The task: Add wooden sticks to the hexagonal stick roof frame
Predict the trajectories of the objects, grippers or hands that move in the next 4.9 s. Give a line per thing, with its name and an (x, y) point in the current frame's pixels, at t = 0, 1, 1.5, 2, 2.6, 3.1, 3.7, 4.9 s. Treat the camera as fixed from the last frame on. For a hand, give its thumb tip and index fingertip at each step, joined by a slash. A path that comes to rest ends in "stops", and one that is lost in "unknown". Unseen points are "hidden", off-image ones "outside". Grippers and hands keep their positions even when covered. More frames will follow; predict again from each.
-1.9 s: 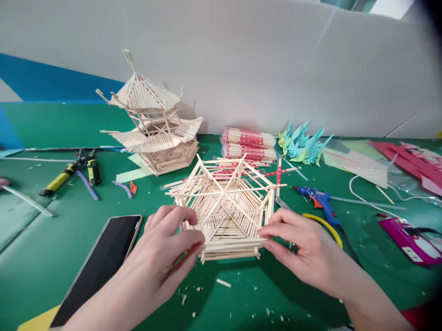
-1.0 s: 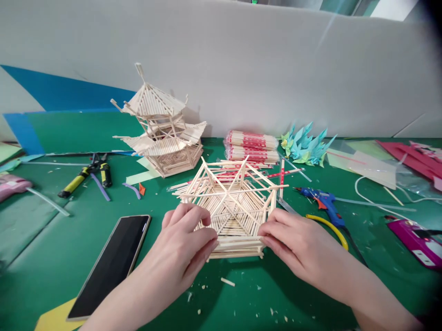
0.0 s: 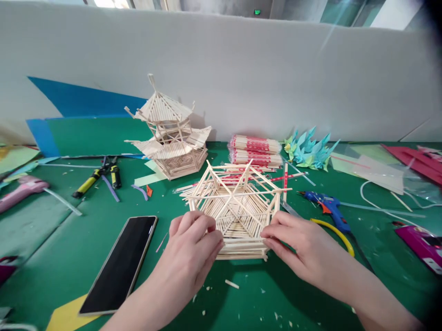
left hand: (216, 240)/(222, 245) (214, 245)/(218, 257) (214, 243)/(221, 253) (230, 241)/(229, 253) (231, 239)/(228, 251) (231, 238)/(229, 250) (208, 247)/(216, 245) (200, 249)/(214, 249)

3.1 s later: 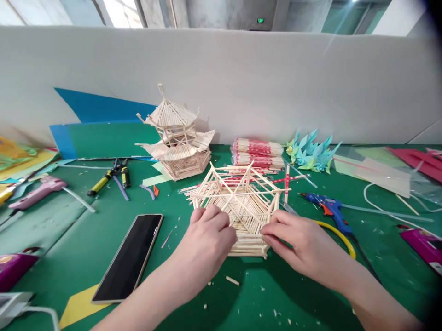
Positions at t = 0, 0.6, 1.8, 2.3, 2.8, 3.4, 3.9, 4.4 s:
left hand: (231, 233)/(229, 244) (210, 240)/(217, 240) (203, 242)/(215, 243) (204, 239)/(213, 242) (207, 236)/(216, 239) (207, 237)/(216, 239) (222, 236)/(227, 241) (225, 234)/(226, 242)

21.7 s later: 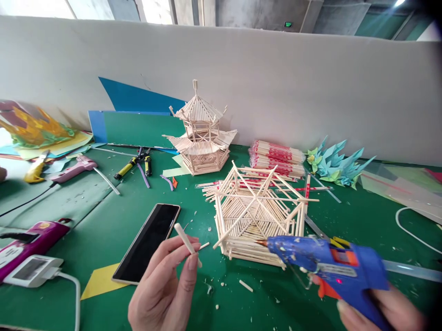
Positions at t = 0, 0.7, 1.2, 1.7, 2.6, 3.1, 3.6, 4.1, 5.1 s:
short wooden stick: (188, 245) (230, 253) (263, 260) (245, 239) (247, 240) (254, 235) (265, 239) (269, 237) (269, 237)
left hand: (194, 260)/(200, 253) (230, 246)/(243, 240) (259, 261)/(264, 272) (215, 250)/(217, 230) (222, 244)/(231, 236) (235, 239)/(247, 241) (233, 235)/(247, 239) stops

